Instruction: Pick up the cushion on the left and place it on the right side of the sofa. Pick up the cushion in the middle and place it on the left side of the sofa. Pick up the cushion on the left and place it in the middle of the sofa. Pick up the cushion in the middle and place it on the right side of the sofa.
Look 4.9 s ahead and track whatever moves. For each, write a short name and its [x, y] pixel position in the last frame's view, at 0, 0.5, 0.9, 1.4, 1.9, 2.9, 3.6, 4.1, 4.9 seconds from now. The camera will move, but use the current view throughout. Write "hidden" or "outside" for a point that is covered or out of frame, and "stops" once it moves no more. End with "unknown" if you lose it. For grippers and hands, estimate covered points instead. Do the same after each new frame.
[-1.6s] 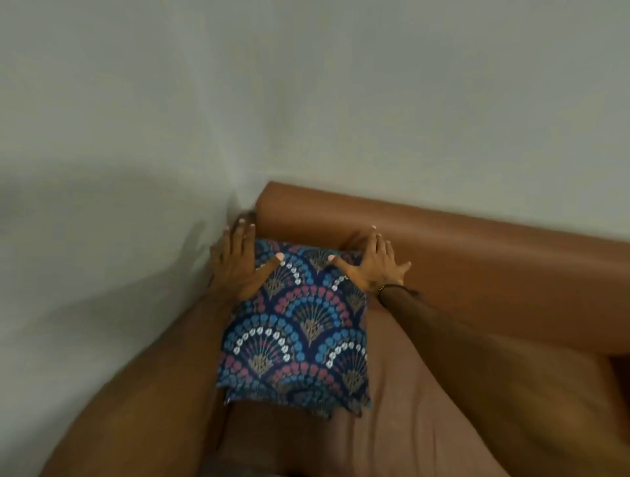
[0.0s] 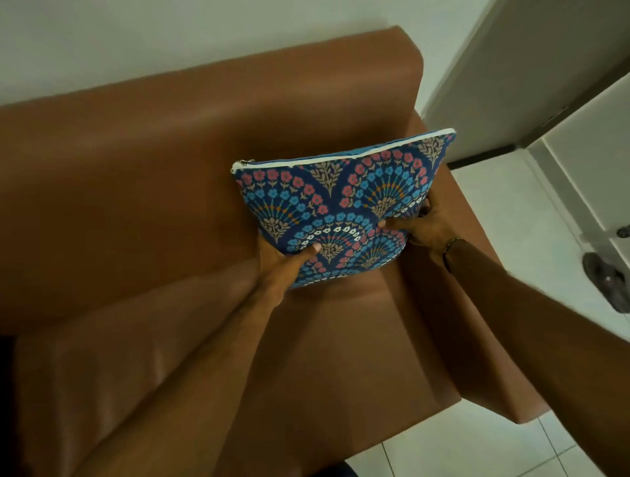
blue fan-patterned cushion: [343, 208] [369, 222] stops
blue fan-patterned cushion: hidden outside outside outside [149, 266] [217, 256] [217, 256] [217, 256] [152, 273]

